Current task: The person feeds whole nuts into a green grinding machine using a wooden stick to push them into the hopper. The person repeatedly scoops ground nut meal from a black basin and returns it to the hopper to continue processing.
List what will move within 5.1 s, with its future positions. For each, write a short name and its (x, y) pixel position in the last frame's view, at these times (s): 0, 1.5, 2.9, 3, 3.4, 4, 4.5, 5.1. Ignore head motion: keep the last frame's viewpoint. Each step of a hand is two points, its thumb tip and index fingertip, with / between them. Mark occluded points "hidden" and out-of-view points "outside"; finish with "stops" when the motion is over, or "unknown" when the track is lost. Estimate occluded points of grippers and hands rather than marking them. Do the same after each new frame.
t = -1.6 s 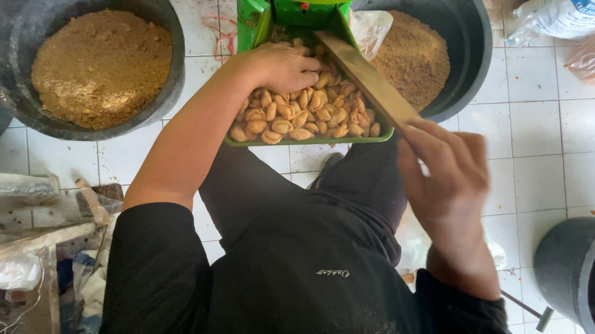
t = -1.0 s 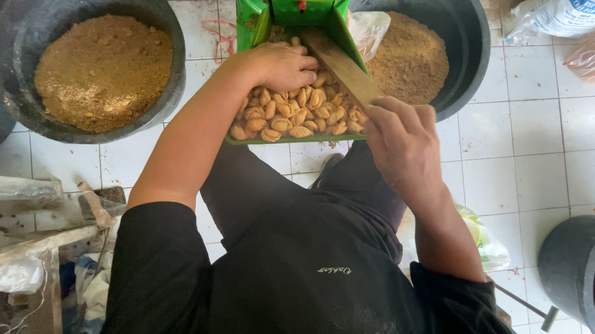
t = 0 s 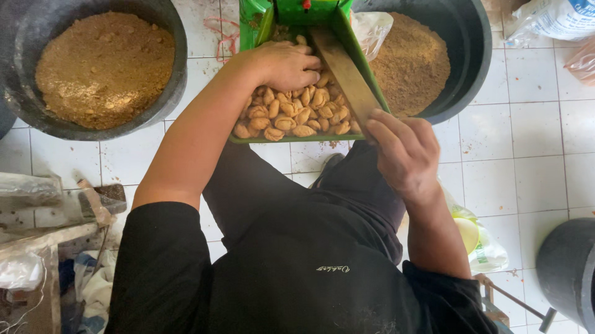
flat wooden stick: (348, 82) (408, 117) (365, 89) (361, 83) (375, 92) (375, 87) (361, 87) (362, 81)
right hand: (379, 129)/(375, 122) (459, 150)/(477, 146) (407, 126)/(401, 118) (401, 130)/(398, 125) (422, 142)/(420, 141) (416, 122)/(416, 120) (408, 131)/(404, 124) (410, 125)/(406, 116)

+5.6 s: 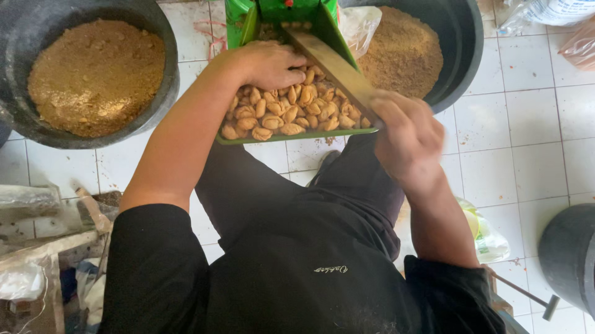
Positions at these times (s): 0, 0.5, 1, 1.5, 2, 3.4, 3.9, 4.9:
flat wooden stick: (337, 71) (354, 88) (392, 97) (405, 92) (383, 98) (355, 77) (366, 101) (401, 119)
left hand: (302, 77)/(309, 63) (303, 78)/(309, 65) (302, 78)/(310, 62) (305, 78)/(318, 66) (303, 81)/(315, 64) (304, 82)/(316, 71) (284, 49)/(280, 45) (300, 63)/(306, 58)
right hand: (389, 110)/(379, 101) (406, 130)/(401, 125) (456, 141)/(468, 134) (460, 136)/(487, 129) (444, 135)/(442, 136) (411, 110)/(408, 105) (415, 144)/(423, 139) (452, 157)/(465, 154)

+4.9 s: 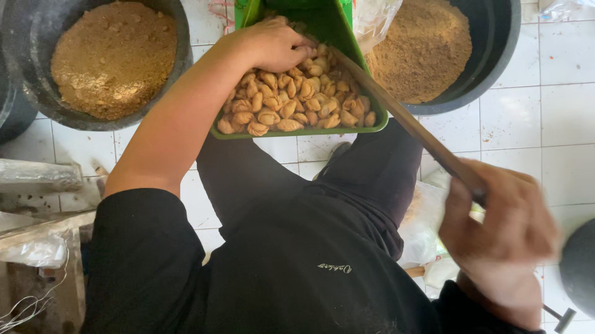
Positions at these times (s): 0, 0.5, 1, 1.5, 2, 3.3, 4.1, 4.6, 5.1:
flat wooden stick: (405, 119) (372, 84) (340, 68) (344, 82) (371, 88) (335, 61) (504, 86) (462, 100) (441, 86)
left hand: (307, 52)/(316, 46) (310, 52)/(317, 40) (308, 54)/(309, 56) (311, 58)/(312, 53) (313, 57)/(308, 46) (309, 55)/(297, 49) (306, 55)/(315, 44) (295, 60)/(300, 46) (262, 22)/(263, 23)
right hand: (459, 164)/(473, 161) (429, 144)/(440, 142) (391, 124)/(379, 116) (393, 117)/(380, 114) (429, 139)/(432, 139) (378, 122)/(373, 108) (582, 174)/(559, 167) (490, 150)/(486, 145) (440, 137)/(434, 125)

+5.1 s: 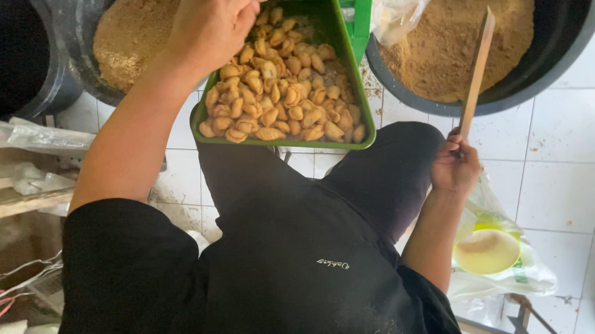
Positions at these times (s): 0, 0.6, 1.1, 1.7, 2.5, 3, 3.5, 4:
flat wooden stick: (476, 78) (462, 65) (477, 81) (439, 60) hidden hidden (422, 41) (417, 42)
left hand: (249, 5)/(251, 6) (324, 55)/(332, 49) (307, 84)/(315, 61) (249, 133)/(249, 80) (238, 151)/(224, 105) (231, 152)/(225, 103) (240, 149)/(233, 101) (251, 142)/(239, 98)
right hand: (467, 139)/(463, 124) (437, 128)/(440, 112) (486, 116)/(485, 114) (485, 71)/(477, 76) (383, 15)/(380, 17) unknown

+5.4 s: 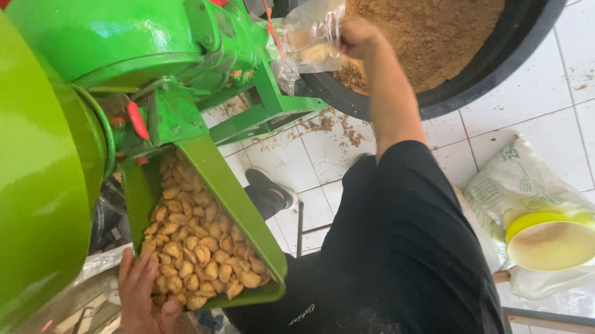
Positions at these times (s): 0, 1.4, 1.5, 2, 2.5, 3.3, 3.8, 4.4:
flat wooden stick: (311, 37) (367, 76) (355, 85) (410, 46) (431, 45) (426, 92) (432, 92) (285, 284)
left hand: (171, 299)/(150, 262) (170, 289)/(157, 257) (170, 290)/(156, 258) (166, 289)/(153, 258) (162, 288)/(150, 255) (149, 283)/(138, 252) (145, 278)/(132, 252) (170, 164)/(181, 157)
right hand: (322, 27)/(319, 25) (394, 81)/(398, 77) (376, 101)/(380, 105) (421, 68)/(430, 66) (435, 67)/(444, 50) (427, 112)/(439, 101) (430, 112)/(444, 106) outside

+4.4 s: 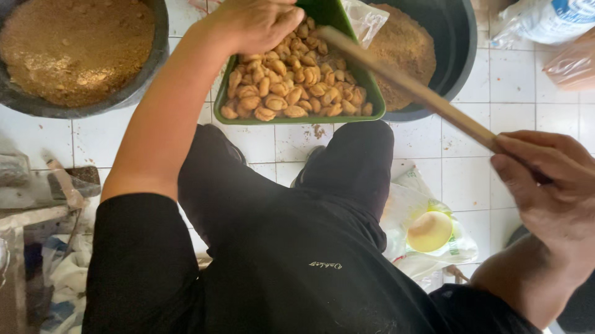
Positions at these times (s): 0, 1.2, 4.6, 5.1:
flat wooden stick: (423, 96) (344, 86) (340, 70) (333, 57)
left hand: (295, 12)/(281, 23) (283, 26)/(285, 21) unknown
right hand: (494, 156)/(499, 145) (359, 128)/(362, 119) (362, 110)/(365, 106) (366, 112)/(366, 108)

